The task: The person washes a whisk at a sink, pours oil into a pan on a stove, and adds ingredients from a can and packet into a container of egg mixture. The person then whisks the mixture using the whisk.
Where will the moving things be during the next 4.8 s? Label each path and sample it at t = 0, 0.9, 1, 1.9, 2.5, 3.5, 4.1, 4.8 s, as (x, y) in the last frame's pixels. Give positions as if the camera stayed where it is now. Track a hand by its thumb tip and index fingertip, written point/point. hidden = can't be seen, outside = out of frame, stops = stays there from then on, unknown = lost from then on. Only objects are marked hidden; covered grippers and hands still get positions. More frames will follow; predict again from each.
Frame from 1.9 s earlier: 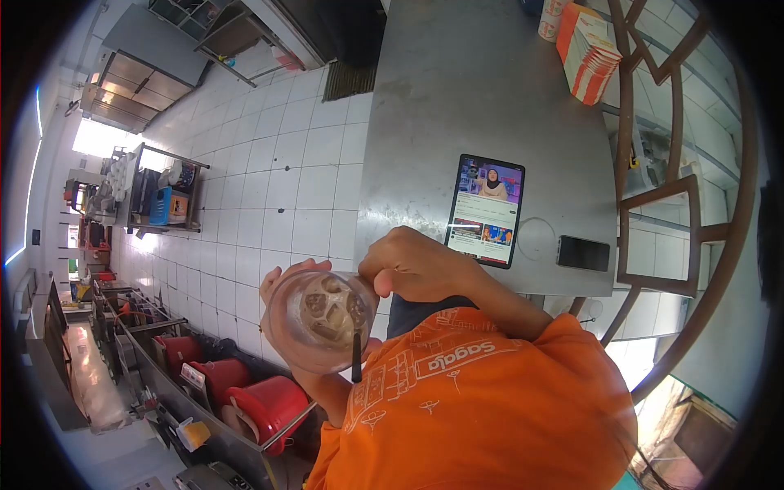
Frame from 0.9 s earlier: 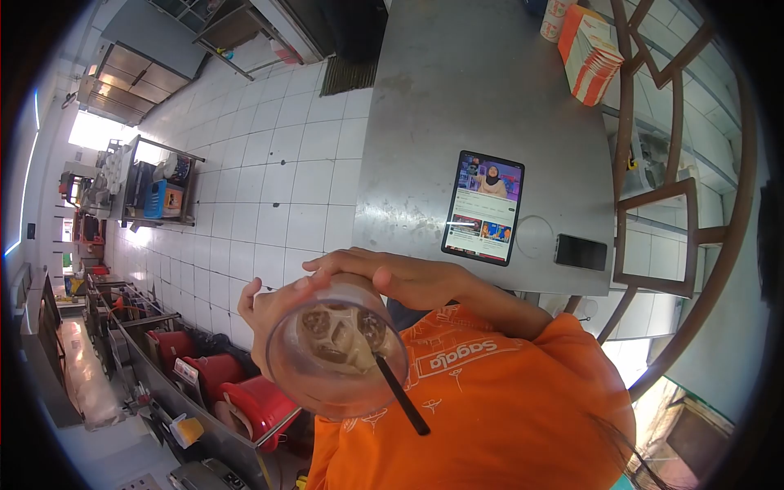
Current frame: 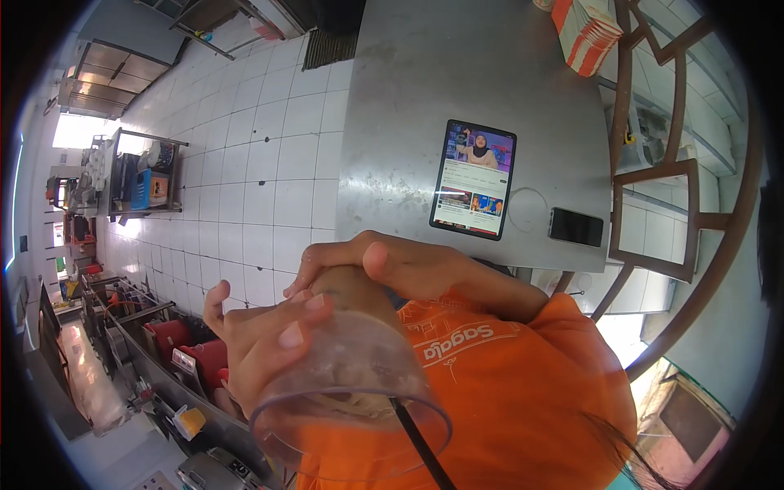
clear cup of iced coffee: (350, 374) (345, 384) (341, 383) (331, 363) (338, 377) (335, 403) (329, 391) (275, 315)
black drinking straw: (423, 446) (410, 454) (406, 452) (415, 425) (419, 445) (401, 472) (398, 456) (329, 342)
left hand: (334, 373)/(287, 323) (339, 382)/(289, 344) (336, 376)/(286, 338) (290, 322)/(282, 284) (327, 342)/(284, 284) (315, 403)/(292, 360) (306, 376)/(279, 341) (342, 316)/(238, 262)
right hand: (394, 250)/(310, 301) (386, 260)/(306, 310) (379, 258)/(306, 308) (380, 258)/(310, 300) (436, 290)/(301, 312) (447, 297)/(297, 329) (423, 283)/(292, 320) (350, 365)/(329, 286)

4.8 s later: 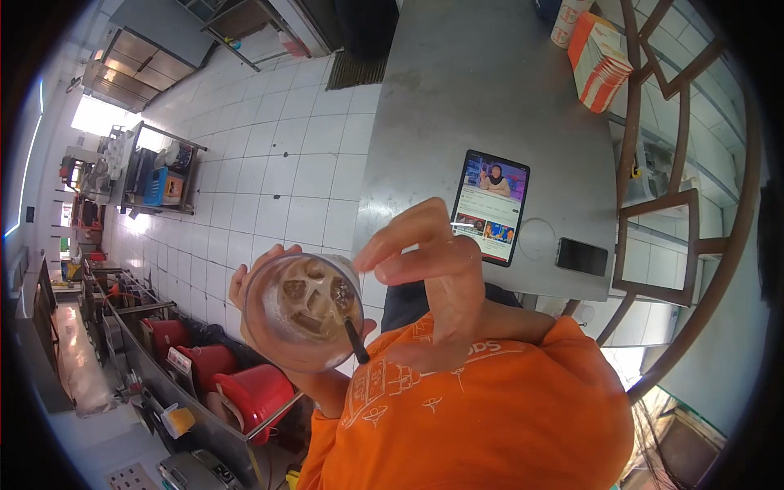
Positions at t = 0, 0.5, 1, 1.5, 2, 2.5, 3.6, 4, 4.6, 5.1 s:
clear cup of iced coffee: (305, 310) (308, 304) (326, 300) (373, 290) (370, 282) (364, 279) (376, 306) (400, 329) (393, 335) (386, 198)
black drinking straw: (355, 339) (355, 336) (390, 393) (405, 387) (397, 385) (399, 386) (404, 391) (425, 400) (419, 394) (400, 221)
left hand: (366, 319)/(279, 253) (347, 290)/(279, 250) (336, 272)/(307, 245) (372, 279)/(319, 242) (348, 272)/(317, 240) (383, 288)/(313, 242) (352, 270)/(331, 244) (376, 282)/(351, 248) (380, 293)/(345, 245) (415, 215)/(367, 170)
right hand: (386, 350)/(386, 269) (370, 337)/(361, 310) (428, 448)/(525, 436) outside outside outside (402, 447)/(563, 439) (437, 473)/(601, 448) (455, 472)/(611, 438) (514, 189)/(521, 149)

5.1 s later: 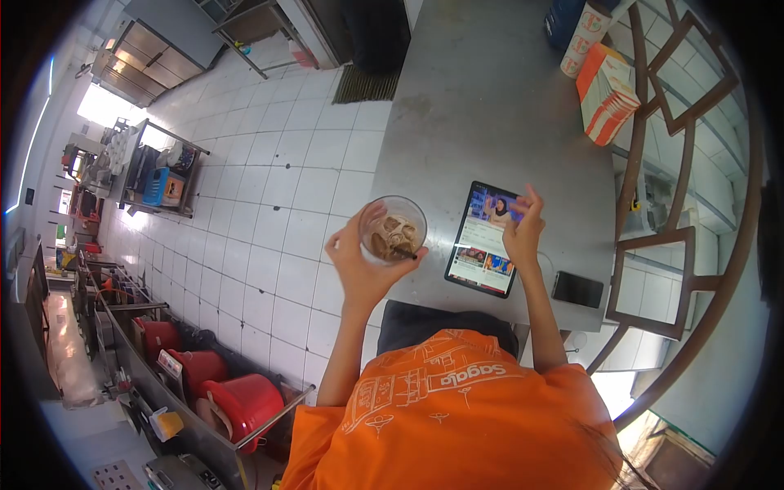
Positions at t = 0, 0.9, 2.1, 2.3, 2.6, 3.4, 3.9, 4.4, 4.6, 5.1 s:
clear cup of iced coffee: (393, 230) (408, 206) hidden hidden hidden hidden hidden hidden hidden hidden
black drinking straw: (405, 254) (417, 220) hidden hidden hidden hidden hidden hidden hidden hidden
left hand: (423, 254)/(379, 207) (357, 269)/(321, 256) (299, 386)/(307, 391) (249, 348)/(257, 352) (200, 281)/(206, 285) (183, 229)/(188, 237) (164, 142)/(166, 147) (176, 126)/(177, 130) (177, 100)/(178, 103) (198, 59)/(200, 62)
right hand: (517, 224)/(527, 186) (513, 225)/(518, 189) (173, 207)/(169, 183) (188, 230)/(179, 210) (238, 222)/(248, 214) (222, 150)/(225, 143) (222, 122)/(230, 118) (192, 61)/(194, 56) (213, 72)/(218, 69) (229, 45)/(232, 46)

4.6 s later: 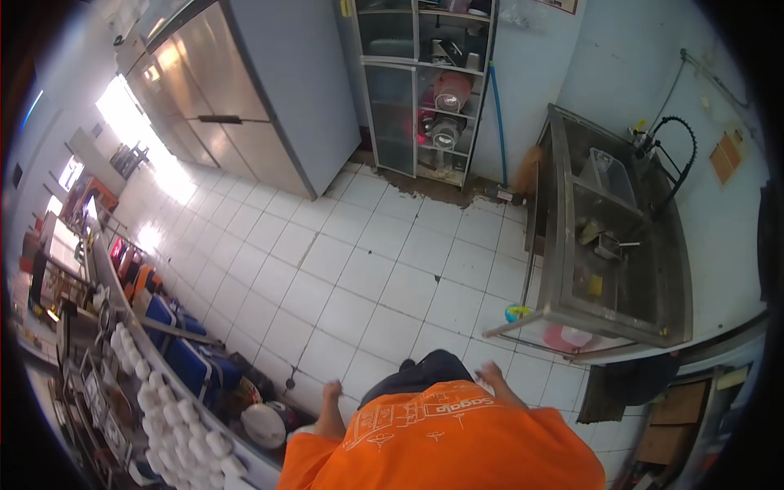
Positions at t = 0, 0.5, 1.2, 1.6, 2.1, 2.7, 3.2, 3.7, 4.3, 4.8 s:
metal whisk: hidden hidden hidden hidden hidden hidden (622, 257) (622, 257) (625, 265) (653, 204)
left hand: (339, 379)/(342, 388) (373, 245)/(372, 254) (349, 153)/(344, 158) (421, 33)/(403, 17) (419, 36)/(403, 18) (425, 38)/(409, 25) (459, 83)/(446, 66) (536, 102)/(526, 84) (582, 102)/(577, 86) (616, 154)/(620, 156)
right hand: (472, 373)/(480, 366) (483, 282)/(486, 286) (417, 36)/(415, 35) outside outside (461, 95)/(465, 103) (495, 122)/(501, 131) (604, 184)/(604, 187) (624, 259)/(626, 272) (655, 206)/(658, 211)

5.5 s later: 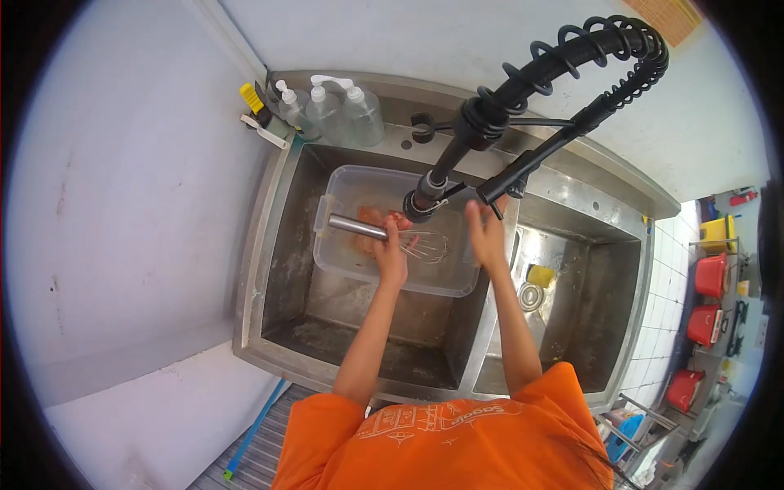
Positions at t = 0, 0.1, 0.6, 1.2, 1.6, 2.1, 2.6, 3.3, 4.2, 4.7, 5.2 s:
metal whisk: (392, 236) (389, 227) (411, 218) (433, 204) (467, 189) (472, 193) (453, 191) (459, 195) (497, 199) (435, 224) (371, 224)
left hand: (390, 222)/(396, 218) (389, 215)/(393, 210) (411, 210)/(417, 204) (437, 195)/(440, 190) (479, 185)/(479, 187) (490, 165)/(488, 170) (425, 139)/(446, 155) (453, 163)/(448, 155) (461, 177)/(469, 177) (415, 206)/(418, 201) (357, 211)/(351, 210)
right hand: (468, 214)/(494, 190) (471, 218)/(496, 198) (480, 205)/(497, 185) (466, 194)/(454, 200) (464, 211)/(481, 196) (462, 226)/(462, 221) (467, 209)/(466, 206) (487, 238)/(493, 213) (542, 196)/(551, 185) (530, 255)/(536, 234) (516, 275)/(517, 263)

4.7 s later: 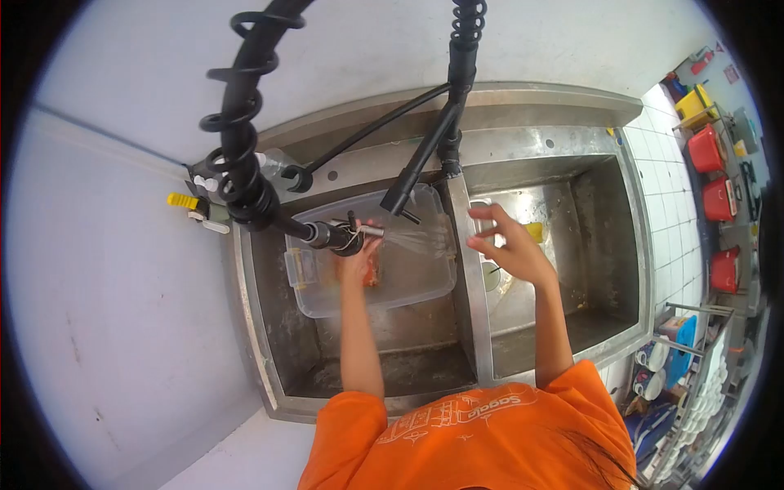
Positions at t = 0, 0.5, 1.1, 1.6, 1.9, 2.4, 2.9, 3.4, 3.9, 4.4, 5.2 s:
metal whisk: (392, 235) (334, 261) (351, 299) (351, 303) (350, 310) (354, 319) (348, 366) (505, 362) (679, 324) (718, 288) (763, 238)
left hand: (362, 229)/(366, 221) (313, 257)/(309, 257) (362, 312)/(357, 313) (363, 314)/(357, 318) (361, 322)/(355, 328) (365, 332)/(357, 337) (356, 369)/(350, 377) (495, 363)/(481, 361) (700, 303)/(686, 307) (724, 282)/(728, 261) unknown
right hand: (474, 239)/(474, 213) (473, 262)/(472, 248) (464, 275)/(462, 263) (411, 189)/(406, 212) (406, 199)/(404, 213) (453, 186)/(448, 182) (453, 192)/(459, 176) (590, 333)/(569, 335) (661, 383)/(648, 377) (747, 321)/(748, 292) unknown

